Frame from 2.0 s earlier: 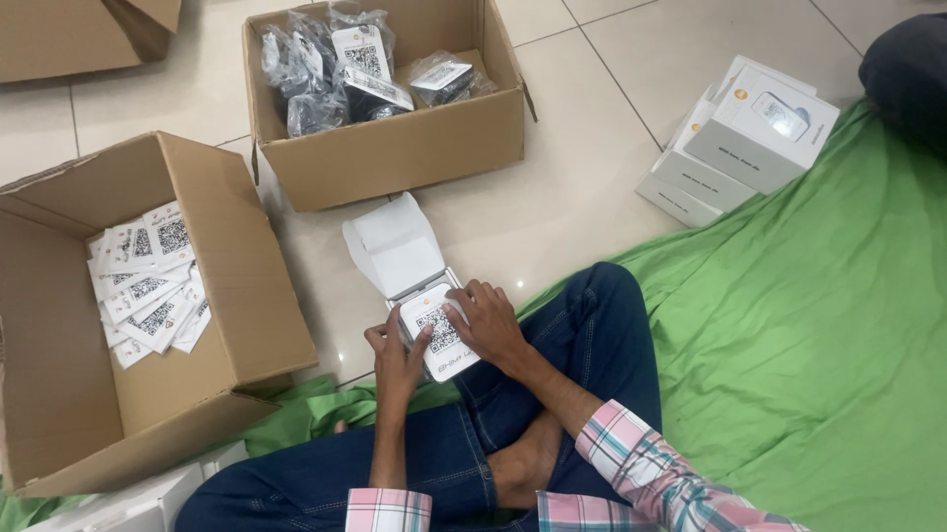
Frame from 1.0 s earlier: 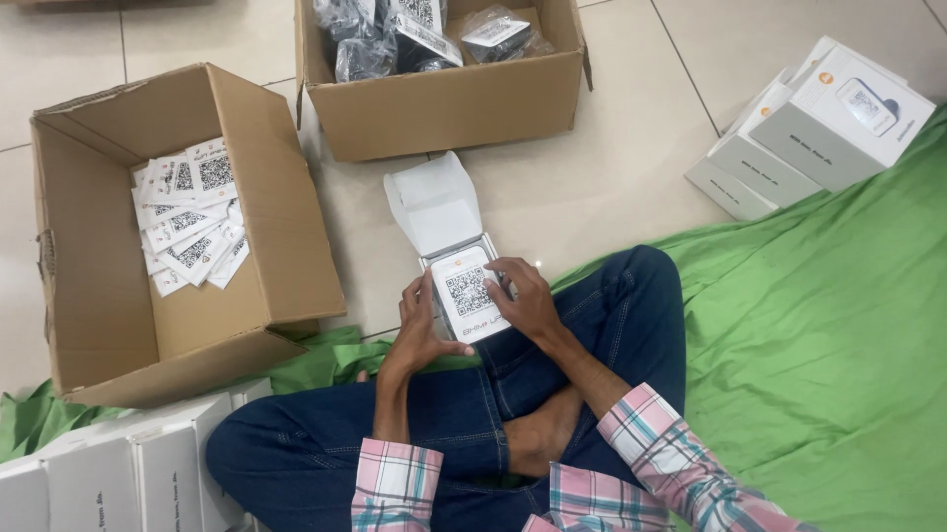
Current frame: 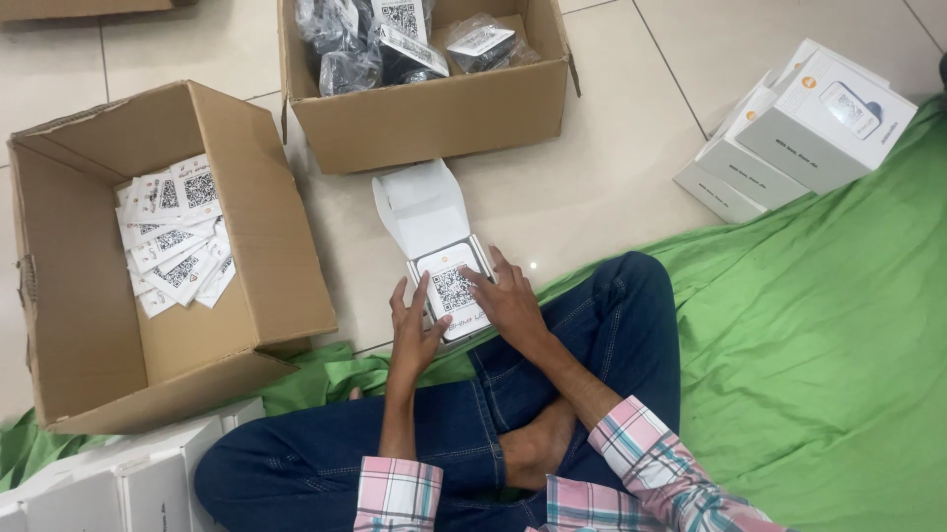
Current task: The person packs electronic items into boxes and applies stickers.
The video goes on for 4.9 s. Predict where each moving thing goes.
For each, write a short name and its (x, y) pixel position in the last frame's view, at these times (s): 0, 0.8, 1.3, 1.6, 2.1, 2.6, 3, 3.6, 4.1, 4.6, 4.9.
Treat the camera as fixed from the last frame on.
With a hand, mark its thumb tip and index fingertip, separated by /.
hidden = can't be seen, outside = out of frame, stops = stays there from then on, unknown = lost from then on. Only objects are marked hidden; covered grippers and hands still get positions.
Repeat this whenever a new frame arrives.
white QR code sticker card: hidden hidden hidden hidden hidden (177, 245) (91, 226) (317, 258) (445, 288) (444, 290) (444, 296)
left hand: (450, 318)/(425, 272) (427, 310)/(396, 266) (205, 275)/(172, 255) (229, 277)/(177, 260) (233, 268)/(173, 262) (183, 266)/(174, 252) (27, 248)/(53, 248) (254, 259)/(256, 247) (421, 270)/(409, 253) (421, 267)/(401, 256) (417, 272)/(413, 258)
right hand: (471, 291)/(462, 266) (469, 286)/(473, 250) (463, 296)/(460, 265) (461, 300)/(457, 271) (462, 300)/(460, 271) (462, 300)/(460, 271) (461, 299)/(457, 269) (465, 287)/(462, 261) (461, 298)/(452, 277) (471, 299)/(452, 284) (470, 307)/(449, 292)

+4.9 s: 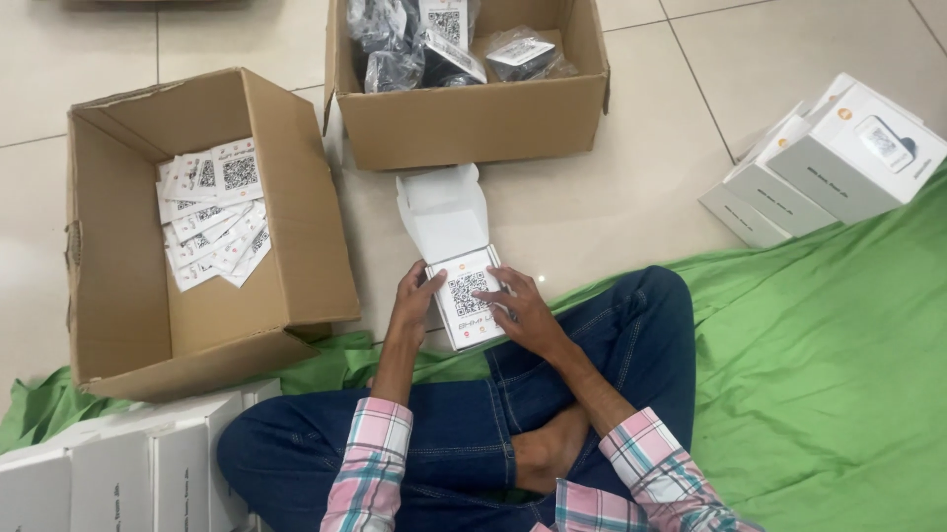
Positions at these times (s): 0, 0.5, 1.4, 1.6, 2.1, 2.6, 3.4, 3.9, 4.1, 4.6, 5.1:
white product box with hinged lid: (460, 273) (459, 273) (461, 277) (462, 275) (467, 272) (479, 283) (476, 288) (482, 293) (474, 295) (456, 259) (455, 255)
white QR code sticker card: (469, 299) (469, 301) (469, 304) (469, 304) (478, 305) (483, 317) hidden hidden hidden hidden hidden
left hand: (445, 273)/(440, 259) (444, 280)/(429, 255) (443, 279)/(434, 261) (444, 278)/(434, 261) (458, 289)/(442, 258) (467, 314)/(447, 254) (448, 298)/(439, 249) (441, 304)/(441, 277) (461, 309)/(448, 286) (456, 291)/(423, 249) (444, 283)/(435, 279)
right hand: (494, 311)/(475, 295) (487, 308)/(477, 286) (486, 309)/(485, 287) (485, 310)/(492, 278) (504, 286)/(517, 212) (514, 298)/(505, 235) (510, 300)/(503, 240) (543, 289)/(521, 265) (506, 310)/(501, 281) (487, 269)/(481, 239) (482, 272)/(496, 250)

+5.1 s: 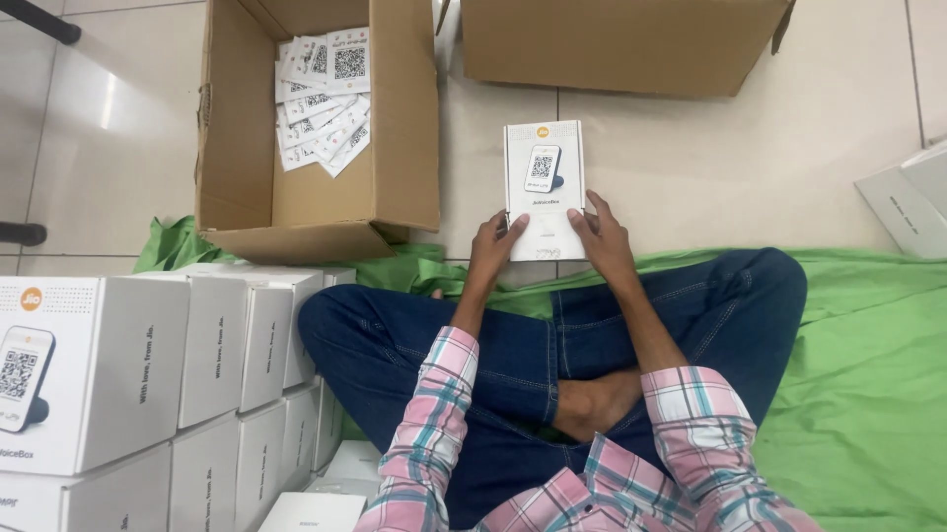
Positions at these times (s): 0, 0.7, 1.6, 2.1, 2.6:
left hand: (527, 216)/(517, 211) (535, 238)/(512, 208) (523, 243)/(510, 177) (526, 235)/(510, 188) (515, 210)/(500, 201)
right hand: (570, 212)/(590, 192) (571, 227)/(589, 193) (568, 238)/(565, 184) (578, 215)/(579, 179) (587, 208)/(588, 202)

